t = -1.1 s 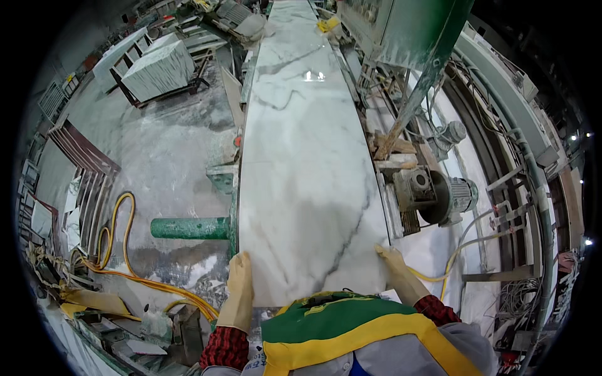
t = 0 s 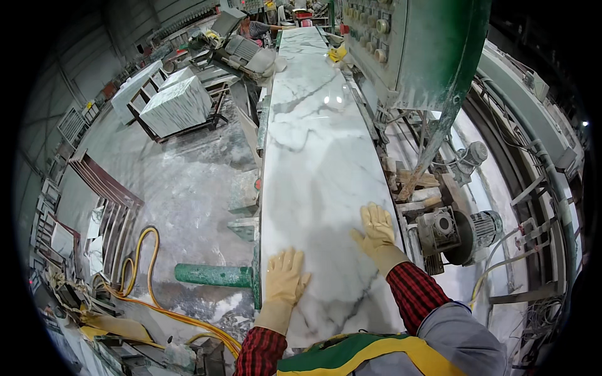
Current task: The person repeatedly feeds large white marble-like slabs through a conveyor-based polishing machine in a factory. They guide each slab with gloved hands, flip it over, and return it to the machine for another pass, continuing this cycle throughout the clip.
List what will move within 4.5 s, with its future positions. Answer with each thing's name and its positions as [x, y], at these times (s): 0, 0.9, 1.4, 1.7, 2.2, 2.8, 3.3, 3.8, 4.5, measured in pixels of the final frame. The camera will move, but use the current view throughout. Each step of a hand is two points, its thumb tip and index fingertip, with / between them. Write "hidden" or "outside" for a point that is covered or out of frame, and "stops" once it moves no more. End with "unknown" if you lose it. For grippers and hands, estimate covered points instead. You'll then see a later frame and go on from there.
white marble slab with grey veins: [326, 221] [324, 216] [325, 214] [325, 210] [325, 208] [324, 205] [323, 205] [327, 201] [330, 204]
left hand: [308, 274]/[299, 252] [306, 269]/[299, 249] [305, 265]/[299, 245] [304, 264]/[298, 242] [305, 259]/[299, 240] [304, 255]/[298, 236] [305, 252]/[298, 233] [306, 252]/[300, 233] [293, 300]/[290, 284]
right hand: [352, 234]/[364, 209] [353, 220]/[364, 198] [353, 213]/[364, 192] [353, 210]/[364, 190] [352, 207]/[364, 186] [352, 203]/[363, 183] [351, 201]/[362, 181] [337, 260]/[341, 236] [338, 299]/[339, 274]

